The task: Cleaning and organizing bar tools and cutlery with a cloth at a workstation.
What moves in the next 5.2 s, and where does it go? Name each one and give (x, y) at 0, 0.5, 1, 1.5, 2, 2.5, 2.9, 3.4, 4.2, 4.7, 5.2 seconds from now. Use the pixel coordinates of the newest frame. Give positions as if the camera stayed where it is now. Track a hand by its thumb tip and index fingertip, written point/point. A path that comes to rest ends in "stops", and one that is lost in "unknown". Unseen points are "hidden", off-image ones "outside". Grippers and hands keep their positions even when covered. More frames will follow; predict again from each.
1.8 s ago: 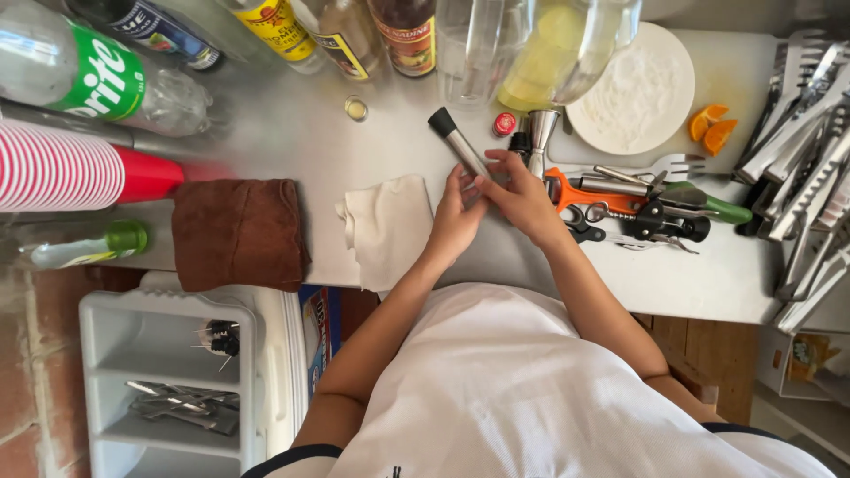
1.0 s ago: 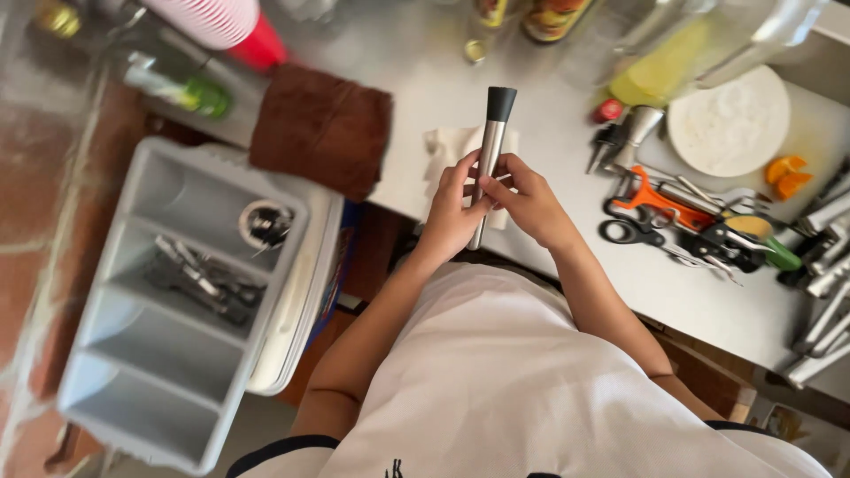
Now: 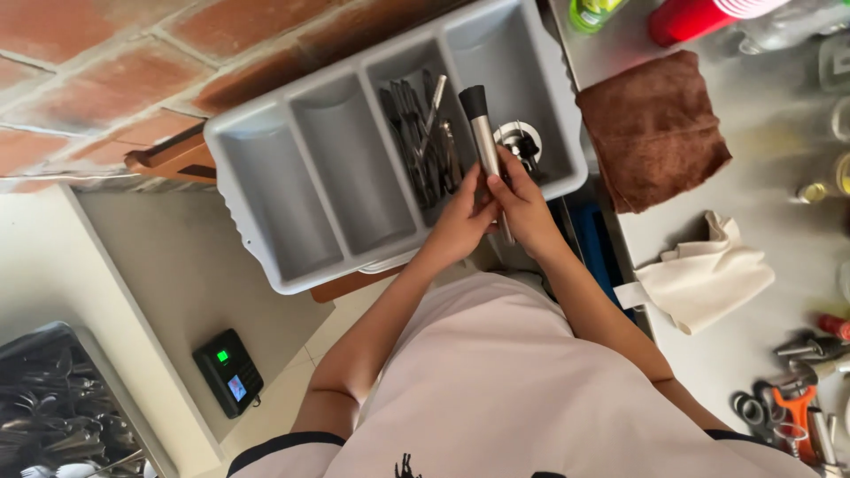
steel muddler with black tip: (487, 159) (494, 159) (434, 156) (394, 154) (392, 143) (354, 161) (360, 162) (357, 147) (563, 336) stops
left hand: (500, 205)/(483, 160) (493, 202)/(486, 149) (455, 180)/(455, 155) (403, 161)/(411, 149) (426, 167)/(424, 159) (378, 197)/(358, 169) (378, 196)/(352, 165) (391, 170)/(364, 143) (652, 305)/(673, 264) (771, 460)/(791, 434) (818, 442)/(824, 418)
right hand: (492, 177)/(491, 150) (481, 190)/(500, 148) (454, 202)/(455, 150) (435, 205)/(440, 213) (430, 208)/(427, 172) (388, 212)/(381, 200) (383, 207)/(376, 159) (390, 194)/(385, 154) (696, 302)/(731, 280) (801, 462)/(831, 453) outside

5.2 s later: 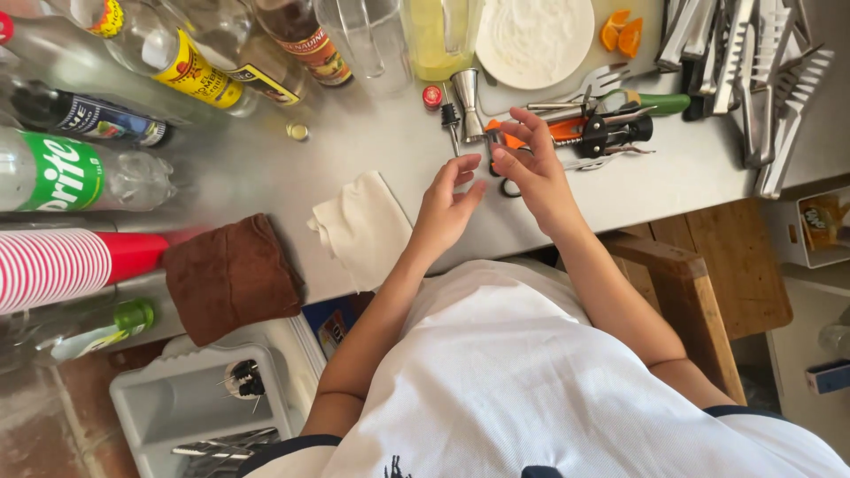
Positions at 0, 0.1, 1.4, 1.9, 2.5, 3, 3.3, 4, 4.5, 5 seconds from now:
steel double-cone jigger: (470, 108) (470, 108) (495, 99) (471, 140) (435, 175) (409, 191) (414, 195) (390, 203) (316, 205) (313, 215)
left hand: (486, 185)/(477, 157) (488, 174)/(479, 148) (515, 152)/(522, 140) (469, 176)/(451, 165) (419, 203)/(391, 165) (417, 214)/(388, 176) (417, 222)/(397, 185) (378, 214)/(380, 213) (320, 226)/(285, 207) (316, 234)/(283, 216)
right hand: (500, 153)/(515, 113) (501, 145)/(516, 104) (505, 107)/(506, 94) (509, 124)/(492, 122) (447, 166)/(456, 141) (425, 165)/(409, 157) (409, 169)/(392, 160) (383, 176)/(365, 174) (313, 227)/(293, 169) (311, 239)/(287, 187)

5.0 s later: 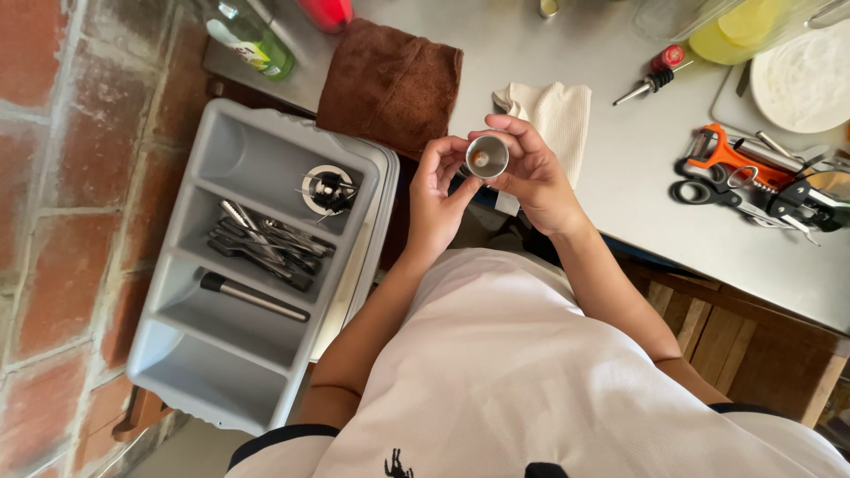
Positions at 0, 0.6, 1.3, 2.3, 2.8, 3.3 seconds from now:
steel double-cone jigger: (485, 158) (517, 150) (530, 145) (492, 136) (469, 143) (419, 146)
left hand: (485, 176)/(467, 146) (516, 168)/(499, 139) (528, 163)/(511, 133) (495, 185)/(479, 135) (471, 177)/(461, 130) (412, 180)/(413, 153)
right hand: (490, 176)/(492, 120) (521, 169)/(525, 117) (531, 164)/(536, 112) (507, 123)/(508, 82) (482, 117)/(462, 116) (427, 118)/(416, 99)

